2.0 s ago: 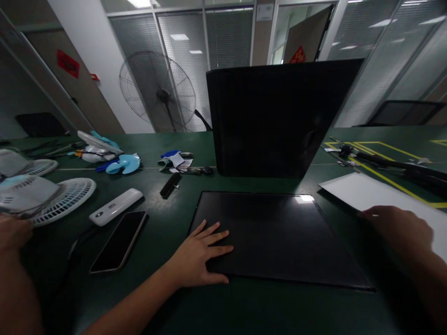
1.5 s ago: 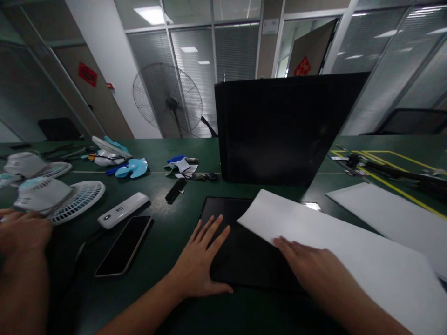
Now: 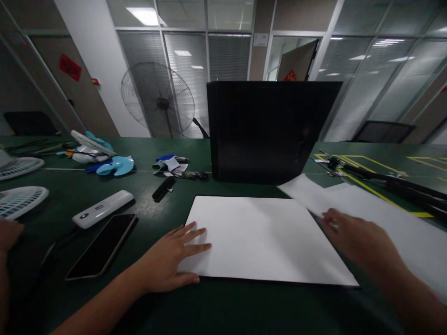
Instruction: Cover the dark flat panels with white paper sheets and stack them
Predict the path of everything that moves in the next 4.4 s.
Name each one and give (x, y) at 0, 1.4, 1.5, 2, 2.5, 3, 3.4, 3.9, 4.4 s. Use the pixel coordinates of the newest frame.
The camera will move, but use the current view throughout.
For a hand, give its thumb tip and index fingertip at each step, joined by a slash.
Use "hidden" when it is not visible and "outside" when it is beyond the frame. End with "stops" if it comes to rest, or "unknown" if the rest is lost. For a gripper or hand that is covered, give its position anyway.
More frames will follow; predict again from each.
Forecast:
thin translucent white sheet: (370, 223) (260, 237) (260, 237) hidden hidden hidden hidden hidden hidden
thin translucent white sheet: hidden (382, 215) (374, 214) (277, 241) (256, 238) (256, 238) (256, 238) hidden hidden
thin translucent white sheet: hidden hidden hidden (381, 218) (381, 218) (397, 229) (354, 238) (291, 237) (277, 242)
left hand: (196, 280)/(211, 245) (190, 247)/(206, 231) (190, 247)/(205, 231) (198, 256)/(207, 228) (193, 248)/(203, 227) (195, 251)/(204, 230) (197, 251)/(204, 227) (197, 257)/(205, 234) (193, 254)/(207, 232)
right hand: (324, 222)/(324, 223) (352, 212)/(357, 220) (340, 211)/(348, 218) (253, 291)/(241, 273) (328, 212)/(333, 218) (348, 216)/(354, 217) (313, 224)/(310, 222) (264, 259)/(256, 236) (310, 217)/(318, 206)

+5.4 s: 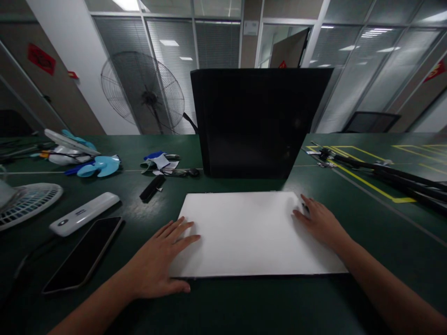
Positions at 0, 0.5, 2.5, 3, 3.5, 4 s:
dark flat panel: hidden hidden (364, 247) (383, 253) (260, 248) (248, 229)
thin translucent white sheet: (253, 233) (250, 231) (401, 231) (425, 218) (369, 202) (312, 218)
left hand: (187, 288)/(200, 237) (188, 284)/(201, 236) (333, 230)/(333, 224) (319, 239)/(323, 235) (200, 286)/(221, 272) (209, 281)/(217, 250)
right hand: (296, 210)/(302, 196) (263, 286)/(246, 252) (393, 274)/(377, 242) (384, 224)/(371, 215) (359, 219)/(353, 216) (319, 224)/(312, 214)

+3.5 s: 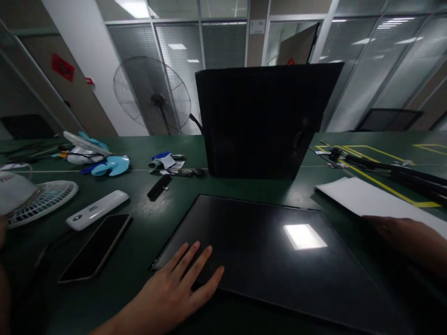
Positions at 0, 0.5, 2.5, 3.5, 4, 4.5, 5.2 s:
dark flat panel: (264, 249) (252, 229) hidden hidden hidden hidden hidden
thin translucent white sheet: hidden hidden (303, 190) (303, 190) (303, 190) (283, 222) (237, 221)
thin translucent white sheet: hidden (375, 205) (277, 227) (258, 228) (258, 228) (258, 228) hidden
thin translucent white sheet: (384, 205) (320, 221) (199, 218) hidden hidden hidden hidden
left hand: (202, 285)/(224, 271) (211, 280)/(220, 249) (200, 267)/(195, 222) (195, 260)/(196, 235) (196, 259)/(196, 236) (196, 255)/(196, 233) (199, 267)/(195, 233)
right hand: (374, 223)/(367, 220) (328, 227)/(320, 216) (276, 273)/(246, 257) unknown

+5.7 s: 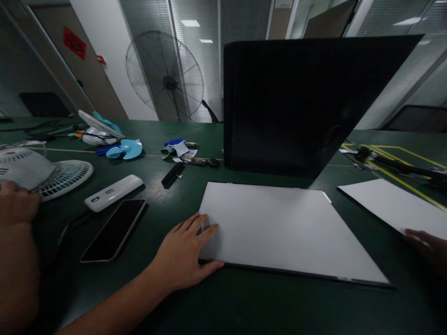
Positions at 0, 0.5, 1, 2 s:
opaque white paper sheet: (365, 212) (331, 223) (288, 236) (268, 221)
left hand: (219, 264)/(217, 227) (219, 262)/(217, 225) (218, 261)/(215, 222) (222, 276)/(217, 226)

